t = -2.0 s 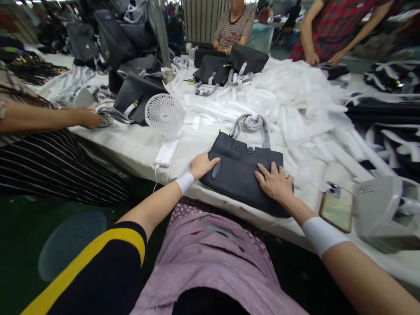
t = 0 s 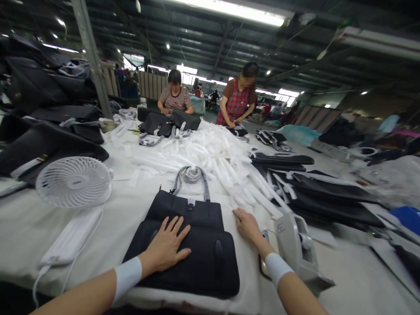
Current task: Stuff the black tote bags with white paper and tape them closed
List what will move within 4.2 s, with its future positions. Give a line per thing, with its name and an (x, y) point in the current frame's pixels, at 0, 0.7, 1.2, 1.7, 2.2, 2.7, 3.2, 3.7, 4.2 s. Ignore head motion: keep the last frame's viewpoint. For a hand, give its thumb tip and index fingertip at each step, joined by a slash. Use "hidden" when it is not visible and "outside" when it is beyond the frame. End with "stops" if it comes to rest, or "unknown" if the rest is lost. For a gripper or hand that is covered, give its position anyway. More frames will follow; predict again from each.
black tote bag: (185, 243) hidden hidden (187, 219) (172, 229) (175, 225) (185, 237) (184, 242) (190, 240)
rolled white paper tube: hidden (229, 177) (279, 140) (274, 195) (108, 224) (189, 208) (177, 215) hidden hidden
right hand: (239, 217)/(233, 212) (233, 177)/(236, 181) (280, 153)/(277, 159) (277, 200)/(281, 208) (166, 212)/(161, 206) (213, 213)/(211, 208) (195, 222)/(193, 217) (201, 236)/(199, 239) (217, 221)/(223, 237)

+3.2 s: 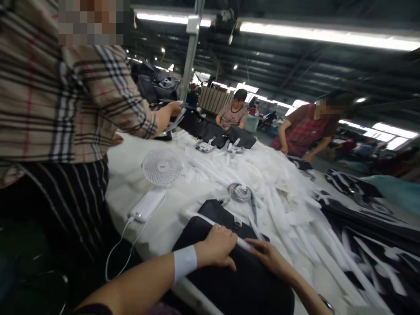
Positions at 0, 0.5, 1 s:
right hand: (247, 251)/(241, 244) (254, 271)/(248, 273) (270, 264)/(272, 287)

